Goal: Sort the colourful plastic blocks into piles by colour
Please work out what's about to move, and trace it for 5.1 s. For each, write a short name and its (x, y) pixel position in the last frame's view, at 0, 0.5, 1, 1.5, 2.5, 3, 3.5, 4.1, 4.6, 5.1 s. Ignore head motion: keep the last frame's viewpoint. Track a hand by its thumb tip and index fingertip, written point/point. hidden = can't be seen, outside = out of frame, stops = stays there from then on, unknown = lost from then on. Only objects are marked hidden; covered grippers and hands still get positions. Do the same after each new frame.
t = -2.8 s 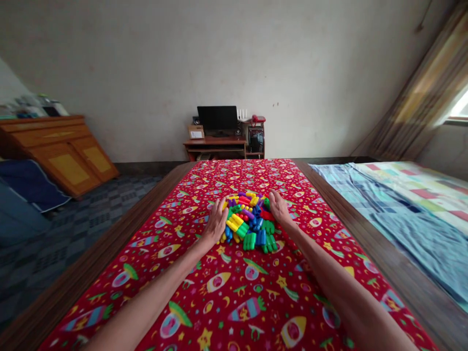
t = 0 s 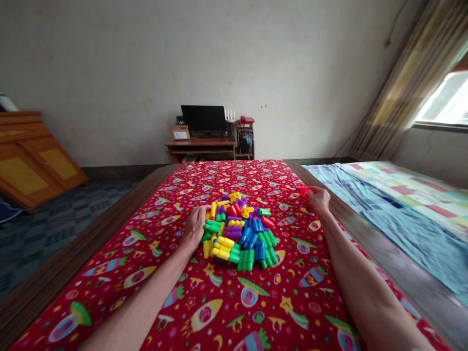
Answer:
red plastic block: (234, 210) (229, 211) (284, 189) (301, 189) hidden hidden hidden hidden hidden hidden
red plastic block: (268, 223) (268, 223) (268, 223) (268, 223) (276, 195) (291, 195) (292, 196) hidden hidden hidden
red plastic block: hidden hidden hidden hidden (254, 225) (254, 225) (253, 217) (298, 190) hidden hidden
red plastic block: hidden hidden hidden (213, 214) (211, 219) (213, 224) (210, 223) (211, 218) (211, 215) (235, 209)
left hand: (204, 207)/(213, 209) (203, 207)/(213, 209) (212, 212)/(214, 209) (220, 215)/(217, 213) (222, 217)/(222, 211) (216, 212)/(215, 205) (209, 210)/(202, 199) (221, 218)/(213, 203) (213, 204)/(208, 197) unknown
right hand: (309, 192)/(308, 187) (232, 213)/(221, 211) (287, 188)/(283, 185) (300, 187)/(295, 188) (276, 198)/(271, 193) (292, 190)/(286, 191) (254, 222)/(247, 219) (299, 188)/(296, 186) (254, 195)/(253, 203) (234, 212)/(241, 215)

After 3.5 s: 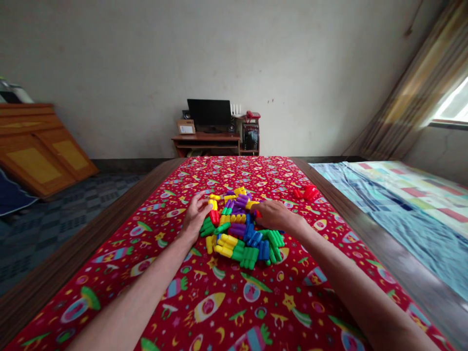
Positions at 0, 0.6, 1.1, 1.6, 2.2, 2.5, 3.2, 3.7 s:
red plastic block: (257, 214) (304, 187) hidden hidden hidden hidden hidden hidden
red plastic block: (214, 217) (216, 213) (216, 209) (240, 204) (299, 190) hidden hidden hidden
yellow plastic block: (213, 204) (216, 204) (217, 194) (213, 201) (210, 209) stops
red plastic block: hidden hidden hidden hidden hidden hidden (227, 229) (282, 187)
left hand: (214, 204)/(206, 193) (225, 213)/(217, 197) (218, 198)/(213, 192) unknown
right hand: (259, 218)/(251, 215) (305, 185)/(302, 183) (259, 191)/(258, 199) (239, 208)/(246, 210) (298, 186)/(304, 186) (290, 184)/(289, 188) (233, 247)/(231, 228) (278, 191)/(276, 184)

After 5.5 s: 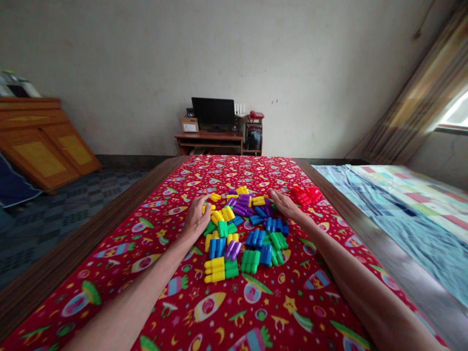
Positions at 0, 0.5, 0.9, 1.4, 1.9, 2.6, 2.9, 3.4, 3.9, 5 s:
red plastic block: hidden hidden hidden hidden hidden hidden hidden (203, 228) hidden (265, 190)
purple plastic block: hidden hidden hidden hidden hidden (220, 216) (230, 204) (276, 194) stops
left hand: (209, 204)/(212, 197) (210, 192)/(215, 189) (250, 194)/(252, 196) (226, 219)/(232, 210) (229, 220)/(236, 204) (221, 219)/(223, 210) (232, 210)/(229, 192) (208, 216)/(212, 207) (210, 222)/(210, 219) (233, 211)/(232, 200)

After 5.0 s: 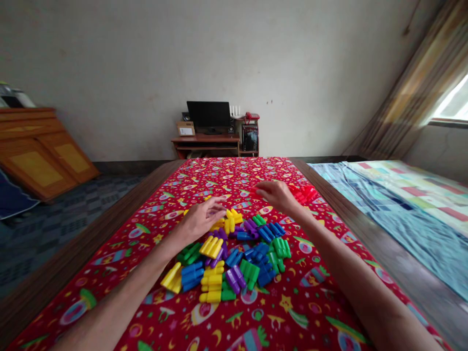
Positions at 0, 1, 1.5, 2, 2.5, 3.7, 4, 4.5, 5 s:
red plastic block: (260, 191) (297, 192) hidden hidden hidden hidden hidden hidden hidden
purple plastic block: hidden (250, 226) (250, 226) (250, 226) (250, 226) (250, 225) (250, 217) (265, 194) hidden
purple plastic block: hidden hidden hidden hidden hidden (216, 235) (217, 233) (224, 214) (262, 193)
left hand: (227, 213)/(227, 203) (207, 207)/(211, 206) (210, 210)/(213, 209) (210, 210)/(214, 209) (210, 212)/(215, 210) (219, 218)/(224, 216) (221, 236)/(222, 229) (229, 220)/(229, 215) (218, 237)/(221, 229)
right hand: (259, 192)/(257, 193) (291, 201)/(295, 184) (293, 196)/(295, 184) unknown

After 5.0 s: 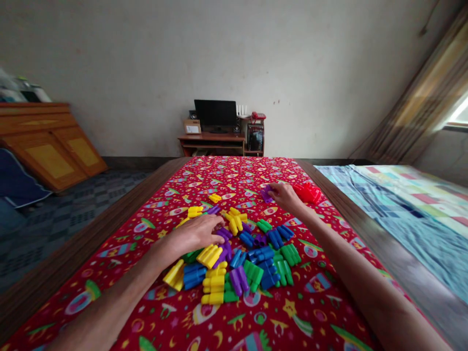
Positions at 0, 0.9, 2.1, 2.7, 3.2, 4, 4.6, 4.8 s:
purple plastic block: (223, 234) (234, 212) (269, 197) hidden hidden hidden hidden hidden
blue plastic block: (246, 239) (246, 239) (245, 240) (243, 217) (246, 208) (245, 234) stops
purple plastic block: hidden hidden hidden hidden (241, 220) (240, 219) (274, 191) hidden
purple plastic block: hidden hidden hidden hidden hidden (223, 251) (225, 244) (231, 222)
left hand: (221, 236)/(224, 227) (236, 219)/(236, 209) (240, 244)/(246, 234) (241, 222)/(243, 219) (245, 223)/(240, 223) (242, 227)/(231, 234) (224, 254)/(232, 241) (234, 232)/(237, 219)
right hand: (269, 193)/(267, 195) (238, 213)/(234, 212) (270, 206)/(270, 197) (256, 201)/(258, 207) (245, 207)/(252, 214) (246, 210)/(244, 213) (279, 185)/(275, 187) (275, 183)/(270, 184)

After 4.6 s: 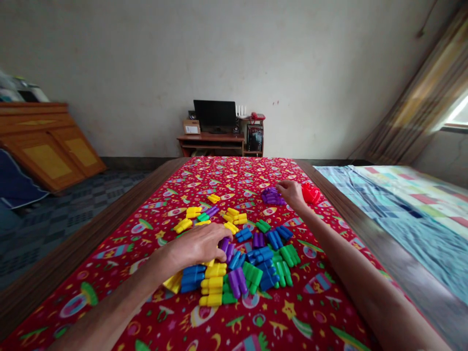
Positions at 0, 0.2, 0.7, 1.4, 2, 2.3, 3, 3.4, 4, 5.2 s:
purple plastic block: (224, 245) (229, 223) (253, 188) hidden hidden hidden hidden hidden hidden hidden
purple plastic block: (212, 211) (212, 211) (212, 211) (213, 212) (232, 209) (258, 188) (267, 193) hidden hidden hidden
green plastic block: (203, 217) hidden hidden hidden (218, 214) (218, 215) (213, 222) stops
purple plastic block: (258, 240) (258, 240) (258, 240) (258, 240) (258, 240) (258, 240) (255, 244) (238, 219) (272, 192) hidden
purple plastic block: hidden (227, 253) (227, 253) (227, 253) (227, 253) (227, 253) (227, 253) (227, 253) (228, 253) (273, 192)
left hand: (222, 255)/(230, 242) (233, 233)/(236, 220) (231, 207)/(233, 200) (212, 214)/(215, 208) (236, 216)/(231, 196) (227, 214)/(228, 203) (250, 250)/(261, 244) (236, 215)/(234, 211) (227, 252)/(231, 242) (237, 293)/(245, 279)
right hand: (278, 186)/(274, 187) (274, 184)/(269, 185) (258, 194)/(251, 186) (265, 187)/(264, 193) (237, 213)/(239, 217) (263, 189)/(263, 197) (268, 186)/(270, 196) (243, 227)/(235, 224) (275, 188)/(273, 188) (275, 188)/(275, 192)

